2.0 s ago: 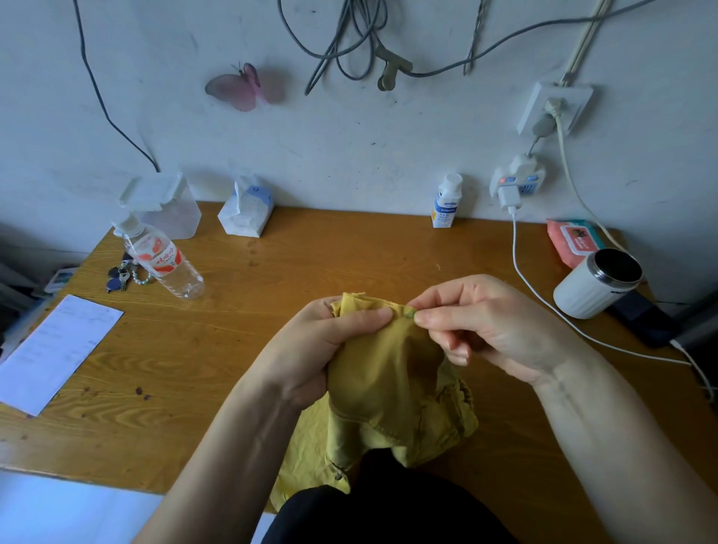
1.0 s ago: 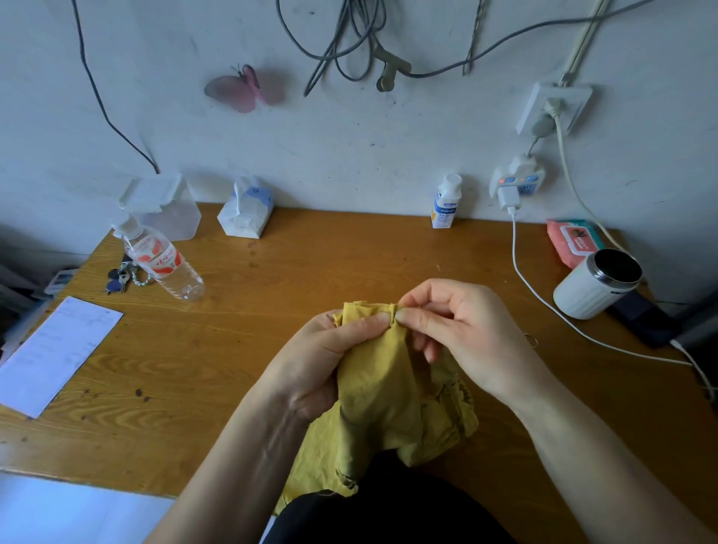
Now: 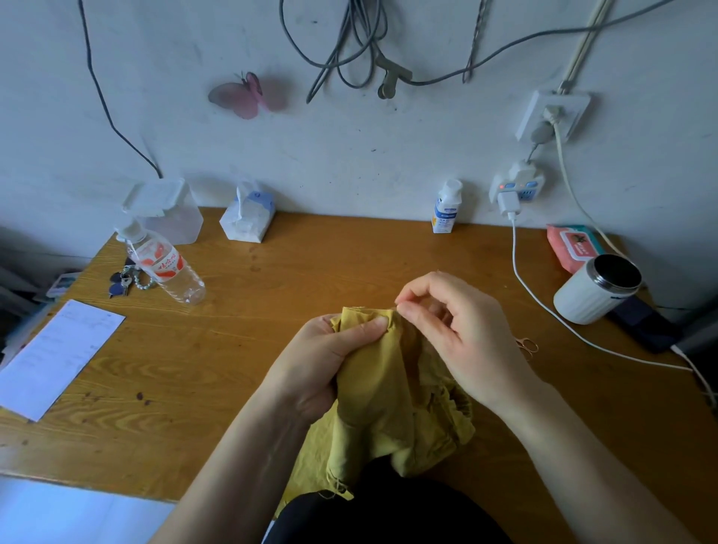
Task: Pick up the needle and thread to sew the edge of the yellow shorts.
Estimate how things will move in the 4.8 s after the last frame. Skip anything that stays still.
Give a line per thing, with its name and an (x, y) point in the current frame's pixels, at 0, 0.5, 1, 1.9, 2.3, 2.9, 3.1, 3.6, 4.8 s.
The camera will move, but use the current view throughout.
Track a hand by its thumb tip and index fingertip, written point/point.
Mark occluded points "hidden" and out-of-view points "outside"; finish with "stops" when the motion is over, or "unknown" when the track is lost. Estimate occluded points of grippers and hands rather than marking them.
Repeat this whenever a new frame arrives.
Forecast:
yellow shorts: (378, 398) (376, 409) (374, 410) (374, 414) (379, 411) (359, 398) (353, 394) (343, 389) (358, 393)
sewing needle with green thread: (395, 307) (384, 318) (381, 321) (382, 324) (397, 292) (491, 285) (512, 293) (560, 310) (480, 262)
left hand: (390, 326)/(401, 330) (401, 330)/(405, 343) (394, 333)/(390, 352) (389, 341)/(391, 355) (387, 337)/(393, 347) (335, 319)/(340, 328) (322, 312)/(325, 318) (297, 304)/(301, 311) (343, 313)/(350, 313)
right hand: (398, 303)/(396, 304) (390, 304)/(391, 314) (393, 311)/(387, 322) (393, 323)/(383, 331) (396, 290)/(389, 305) (482, 290)/(481, 293) (505, 293)/(505, 294) (552, 308)/(554, 307) (477, 274)/(471, 284)

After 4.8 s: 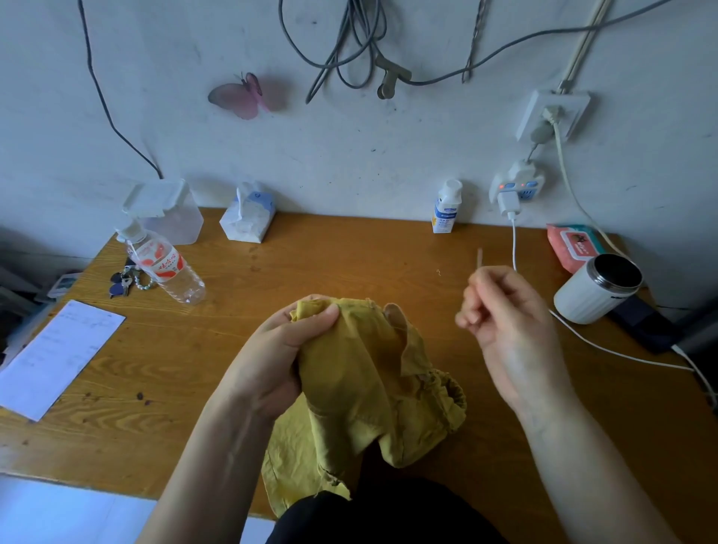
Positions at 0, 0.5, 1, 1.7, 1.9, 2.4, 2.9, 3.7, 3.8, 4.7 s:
yellow shorts: (357, 393) (359, 400) (355, 399) (358, 397) (362, 399) (364, 404) (365, 404) (377, 410) stops
sewing needle with green thread: (479, 261) (378, 322) (381, 316) (383, 319) (389, 328) (390, 326) (396, 328) (407, 335) (407, 335) (396, 328)
left hand: (342, 313)/(349, 312) (372, 322)/(384, 321) (367, 319)/(376, 317) (370, 316)/(372, 317) (376, 322)/(376, 322) (380, 319)/(377, 324) (391, 329)/(387, 325) (402, 338)/(414, 345) (400, 340)/(414, 342) (393, 334)/(407, 337)
right hand: (475, 274)/(470, 283) (384, 326)/(378, 332) (395, 322)/(387, 324) (391, 323)/(385, 326) (391, 330)/(369, 290) (389, 327)/(383, 333) (397, 327)/(394, 344) (403, 339)/(401, 353) (403, 332)/(403, 351) (393, 331)/(391, 339)

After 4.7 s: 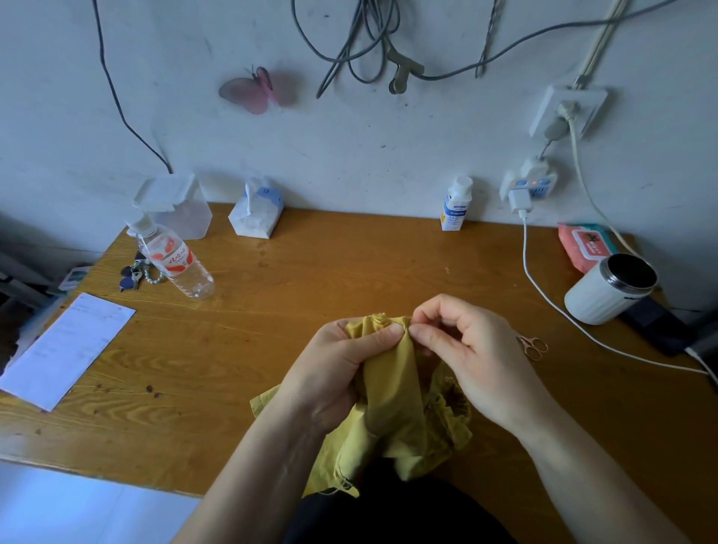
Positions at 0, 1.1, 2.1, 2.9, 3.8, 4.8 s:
yellow shorts: (387, 406) (383, 409) (356, 397) (348, 389) (367, 394) (375, 400)
sewing needle with green thread: (408, 325) (395, 323) (610, 256) (678, 275) (482, 277) (397, 317)
left hand: (406, 332)/(419, 334) (413, 337)/(403, 355) (341, 303)/(345, 310) (313, 291)/(315, 298) (367, 301)/(370, 308) (390, 316)/(394, 321)
right hand: (405, 328)/(403, 336) (401, 313)/(391, 318) (609, 252)/(587, 244) (657, 274)/(660, 278) (479, 291)/(475, 304) (407, 323)/(400, 323)

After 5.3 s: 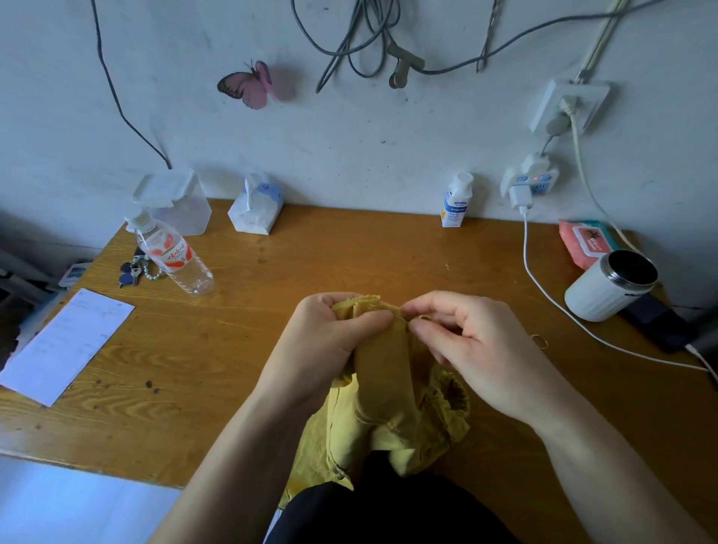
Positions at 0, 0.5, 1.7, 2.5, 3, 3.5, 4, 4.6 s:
yellow shorts: (378, 395) (383, 398) (390, 396) (390, 395) (393, 395) (396, 399) (393, 399) (390, 397)
sewing needle with green thread: (407, 319) (415, 316) (412, 310) (427, 323) (431, 323) (424, 323) (416, 320) (409, 314)
left hand: (398, 315)/(400, 317) (398, 311)/(394, 319) (408, 310)/(407, 317) (409, 326)/(422, 329) (410, 323)/(425, 327) (419, 331)/(434, 335) (416, 332)/(432, 340) (406, 326)/(417, 331)
right hand: (407, 321)/(386, 316) (415, 316)/(406, 325) (414, 313)/(402, 304) (426, 329)/(416, 337) (435, 329)/(416, 338) (422, 322)/(418, 341) (416, 316)/(413, 314) (411, 311)/(409, 311)

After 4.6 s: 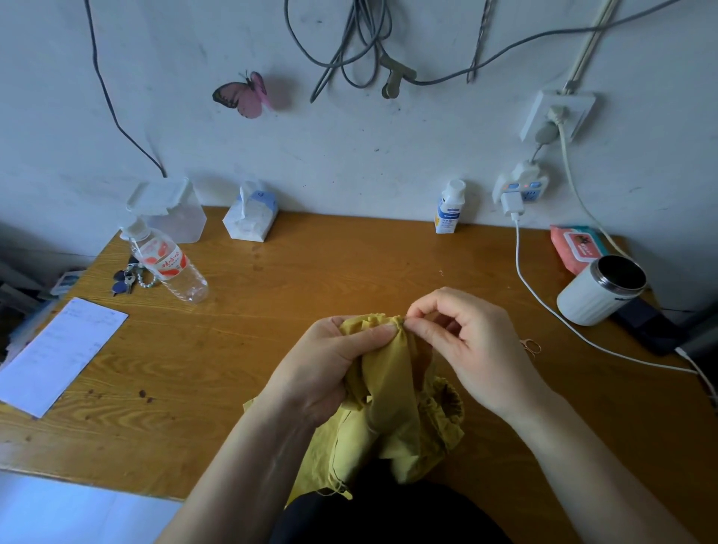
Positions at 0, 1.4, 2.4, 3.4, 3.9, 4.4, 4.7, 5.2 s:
yellow shorts: (384, 404) (373, 421) (337, 402) (339, 398) (354, 405) (358, 403) (361, 403) (366, 404)
sewing needle with green thread: (403, 321) (371, 316) (502, 281) (490, 279) (368, 321) (396, 307) (414, 292) (393, 315)
left hand: (399, 333)/(410, 338) (392, 333)/(383, 360) (279, 306)/(282, 313) (303, 304)/(308, 314) (362, 318)/(370, 321) (365, 321)/(373, 318) (369, 321)/(377, 323) (378, 325)/(383, 323)
right hand: (404, 318)/(402, 318) (377, 299)/(376, 301) (502, 276)/(497, 279) (490, 281)/(484, 285) (373, 320)/(370, 325) (403, 303)/(395, 314) (414, 288)/(411, 305) (380, 318)/(386, 331)

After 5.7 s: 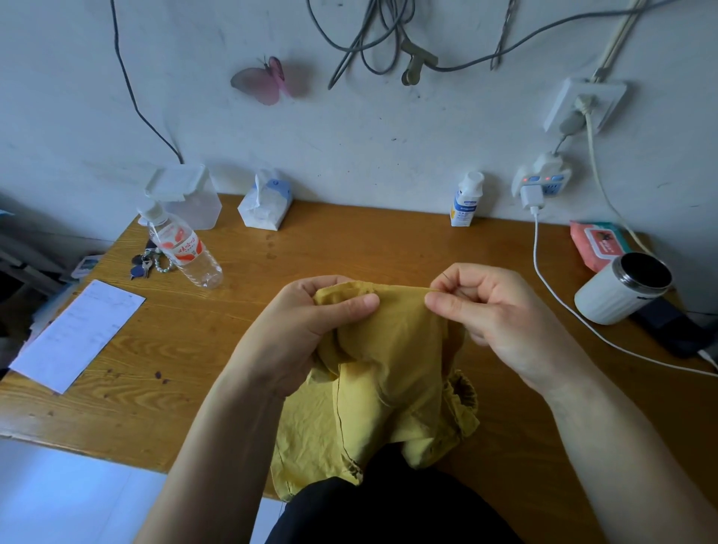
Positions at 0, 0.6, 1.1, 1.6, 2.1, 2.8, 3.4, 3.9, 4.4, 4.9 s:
yellow shorts: (379, 387) (382, 384) (391, 384) (397, 383) (400, 383) (396, 384) (393, 385) (396, 386) (400, 389) (402, 390)
sewing needle with green thread: (431, 293) (441, 286) (441, 285) (437, 292) (449, 294) (426, 296) (428, 302) (431, 300) (428, 300) (441, 312)
left hand: (382, 310)/(372, 310) (382, 291)/(369, 305) (397, 277)/(412, 298) (413, 301)/(422, 303) (403, 299)/(421, 309) (394, 292)/(421, 308) (400, 293)/(417, 303) (410, 296)/(417, 301) (418, 300)/(426, 303) (419, 306)/(423, 309)
right hand: (423, 295)/(424, 309) (434, 289)/(436, 299) (430, 289)/(440, 304) (428, 295)/(438, 309) (453, 271)/(419, 249) (434, 295)/(420, 304) (430, 303)/(406, 267) (431, 302)/(416, 309) (427, 304)/(423, 313) (442, 311)/(426, 322)

